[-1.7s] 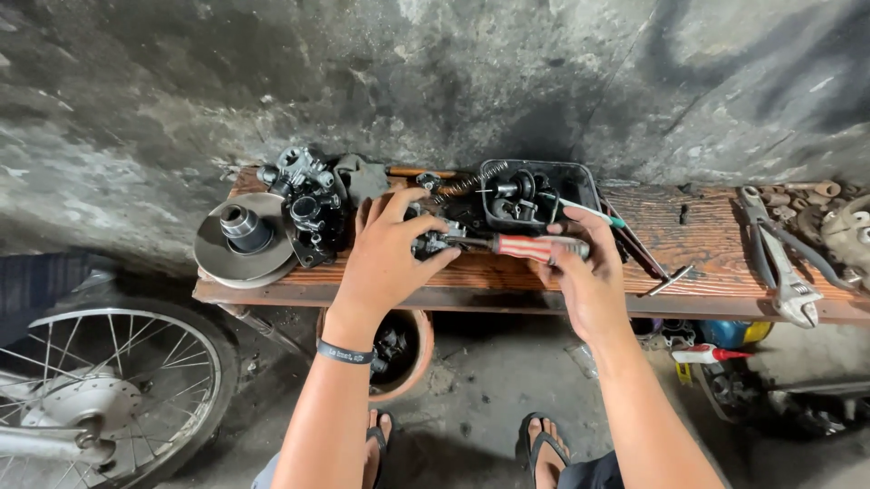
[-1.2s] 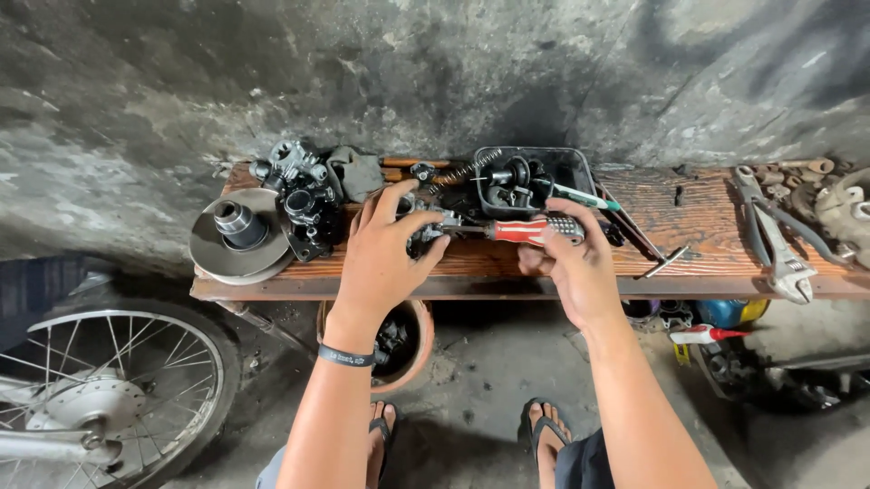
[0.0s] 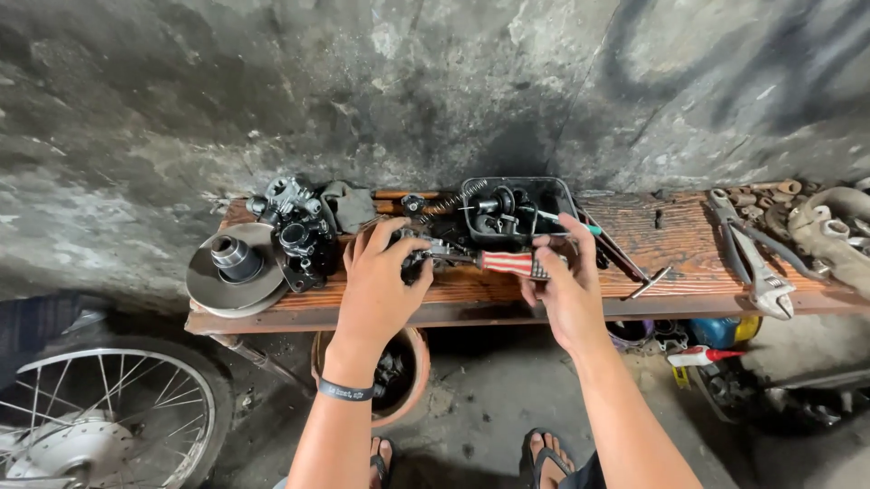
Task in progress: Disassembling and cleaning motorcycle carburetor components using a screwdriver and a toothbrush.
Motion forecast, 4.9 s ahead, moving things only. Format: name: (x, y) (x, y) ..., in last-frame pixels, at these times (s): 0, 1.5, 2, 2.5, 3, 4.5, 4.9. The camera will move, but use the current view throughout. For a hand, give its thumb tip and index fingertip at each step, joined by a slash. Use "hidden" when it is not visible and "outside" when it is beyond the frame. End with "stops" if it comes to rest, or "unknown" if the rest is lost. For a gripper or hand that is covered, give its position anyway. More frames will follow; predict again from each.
screwdriver with stars-and-stripes handle: (506, 262) (505, 257) (505, 260) (507, 262) (508, 262) (512, 261) (532, 261)
left hand: (428, 262)/(430, 249) (427, 262)/(429, 250) (426, 261)/(429, 250) (428, 262)/(430, 251) (428, 261)/(431, 254) (431, 262)/(435, 253) (453, 256)/(454, 256)
right hand: (545, 250)/(563, 217) (517, 274)/(546, 221) (544, 252)/(543, 226) (531, 264)/(548, 223) (535, 259)/(550, 223) (548, 254)/(540, 239) (574, 255)/(568, 240)

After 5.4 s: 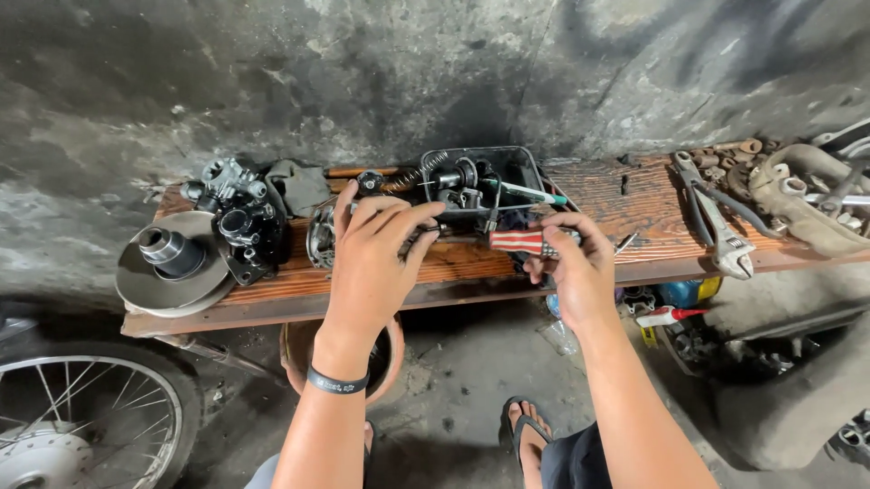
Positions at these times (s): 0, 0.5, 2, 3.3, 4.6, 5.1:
screwdriver with stars-and-stripes handle: (514, 240) (474, 305) (461, 293) (480, 289) (469, 240) (466, 244)
left hand: (430, 226)/(440, 206) (453, 243)/(459, 234) (380, 234)/(365, 205) (379, 260)/(361, 218) (378, 259)/(361, 201) (380, 260)/(366, 205)
right hand: (551, 226)/(547, 224) (477, 251)/(469, 247) (462, 239)/(461, 245) (488, 233)/(487, 243) (499, 224)/(504, 233) (482, 240)/(498, 243)

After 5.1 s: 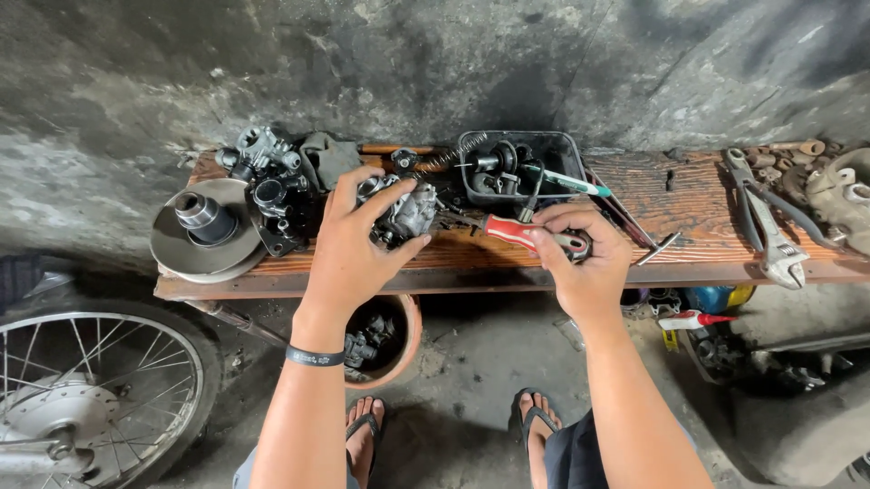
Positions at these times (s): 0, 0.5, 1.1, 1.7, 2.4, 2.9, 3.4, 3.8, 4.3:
screwdriver with stars-and-stripes handle: (514, 231) (502, 233) (497, 242) (498, 236) (499, 231) (500, 226) (496, 217) (497, 217) (500, 225)
left hand: (425, 240)/(416, 182) (418, 253)/(416, 201) (411, 266)/(407, 201) (409, 258)/(408, 200) (409, 260)/(405, 195) (411, 252)/(377, 194) (414, 236)/(376, 200) (403, 232)/(381, 180) (403, 225)/(391, 176)
right hand: (531, 228)/(548, 232) (522, 226)/(527, 217) (531, 222)/(530, 258) (520, 249)/(520, 228) (543, 221)/(541, 194) (535, 222)/(541, 191) (518, 229)/(538, 183) (523, 222)/(539, 180) (527, 235)/(541, 187)

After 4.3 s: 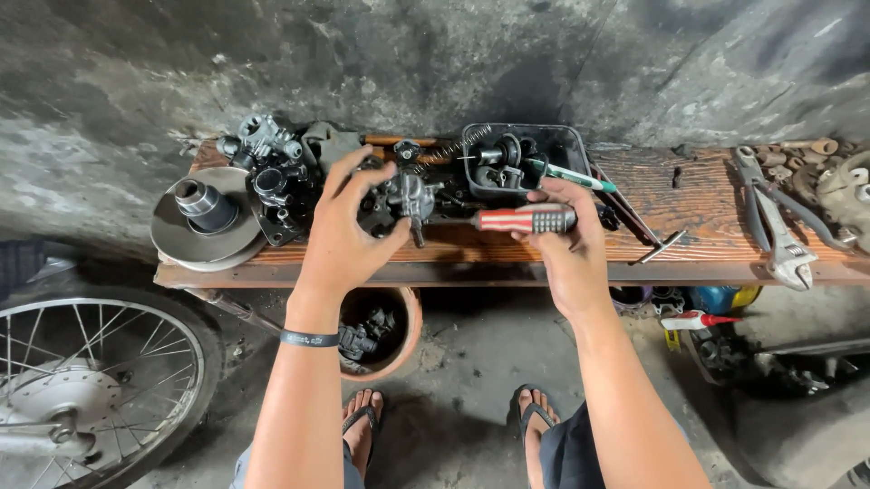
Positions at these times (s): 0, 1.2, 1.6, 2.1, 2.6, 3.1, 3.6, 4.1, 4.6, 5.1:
left hand: (405, 218)/(393, 169) (419, 227)/(400, 165) (421, 232)/(402, 168) (418, 232)/(399, 170) (419, 232)/(400, 169) (418, 231)/(398, 168) (417, 227)/(398, 166) stops
right hand: (530, 231)/(545, 182) (553, 199)/(536, 188) (558, 202)/(544, 184) (526, 234)/(548, 181) (553, 205)/(546, 185) (545, 214)/(548, 177) (532, 222)/(542, 182) (543, 211)/(538, 191) (539, 216)/(541, 185) (530, 235)/(545, 184)

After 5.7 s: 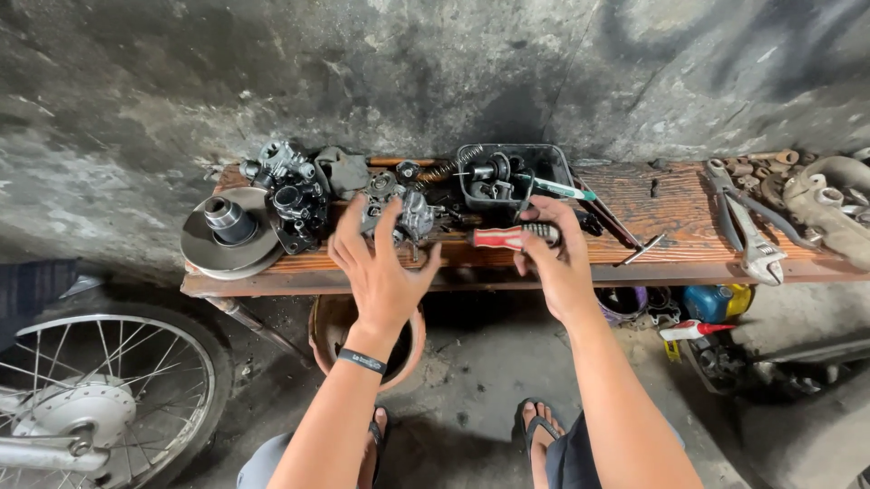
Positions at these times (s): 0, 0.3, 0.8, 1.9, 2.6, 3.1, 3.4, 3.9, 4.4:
screwdriver with stars-and-stripes handle: (496, 238) (495, 237) (499, 234) (506, 240) (514, 239) (541, 237) (559, 251) (580, 263) (504, 266)
silver carburetor float bowl cover: (419, 215) (420, 215) (420, 215) (441, 221) stops
left hand: (434, 240)/(399, 198) (452, 254)/(452, 257) (416, 258)/(426, 242) (424, 251)/(433, 243) (431, 255)/(436, 246) (441, 258)/(437, 254) (477, 249)/(478, 240) (487, 228)/(484, 225) (478, 278)/(465, 269)
right hand: (527, 231)/(534, 202) (533, 225)/(530, 205) (519, 246)/(536, 201) (536, 232)/(543, 206) (547, 229)/(547, 215) (578, 227)/(578, 219) (601, 237)/(599, 230) (622, 251)/(618, 246) (533, 245)/(530, 242)

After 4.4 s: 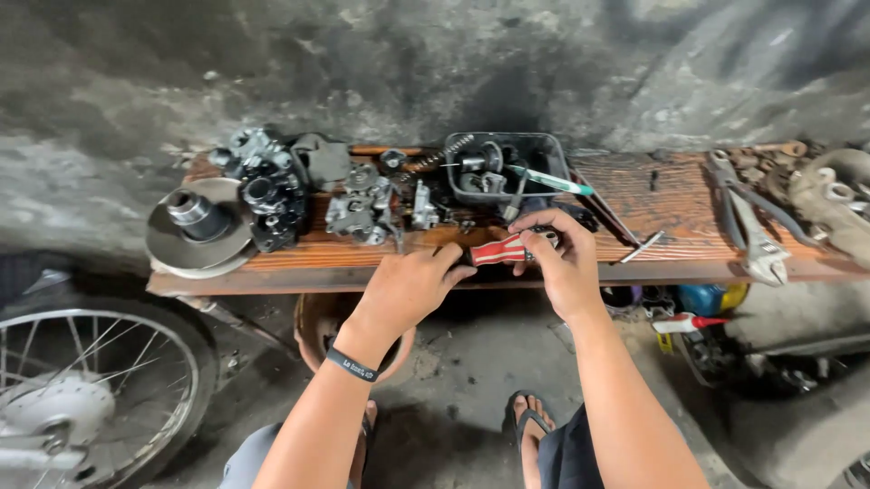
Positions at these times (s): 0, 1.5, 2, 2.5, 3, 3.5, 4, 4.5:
screwdriver with stars-and-stripes handle: (492, 253) (415, 273) (481, 250) (492, 245) (477, 242) stops
silver carburetor float bowl cover: (424, 205) (456, 173) (537, 157) (563, 172) (507, 170) (477, 126) (463, 134) (463, 134)
left hand: (465, 266)/(451, 258) (398, 286)/(369, 284) (463, 261)/(441, 262) (469, 258)/(457, 240) (455, 264)/(455, 245) (398, 238)/(339, 217) (406, 233)/(343, 204) (401, 233)/(343, 208)
right hand: (523, 231)/(519, 228) (455, 192)/(464, 137) (527, 175)/(563, 130) (550, 194)/(591, 148) (491, 190)/(523, 142) (462, 139)/(489, 94) (550, 164)/(558, 155) (577, 164)/(588, 164)

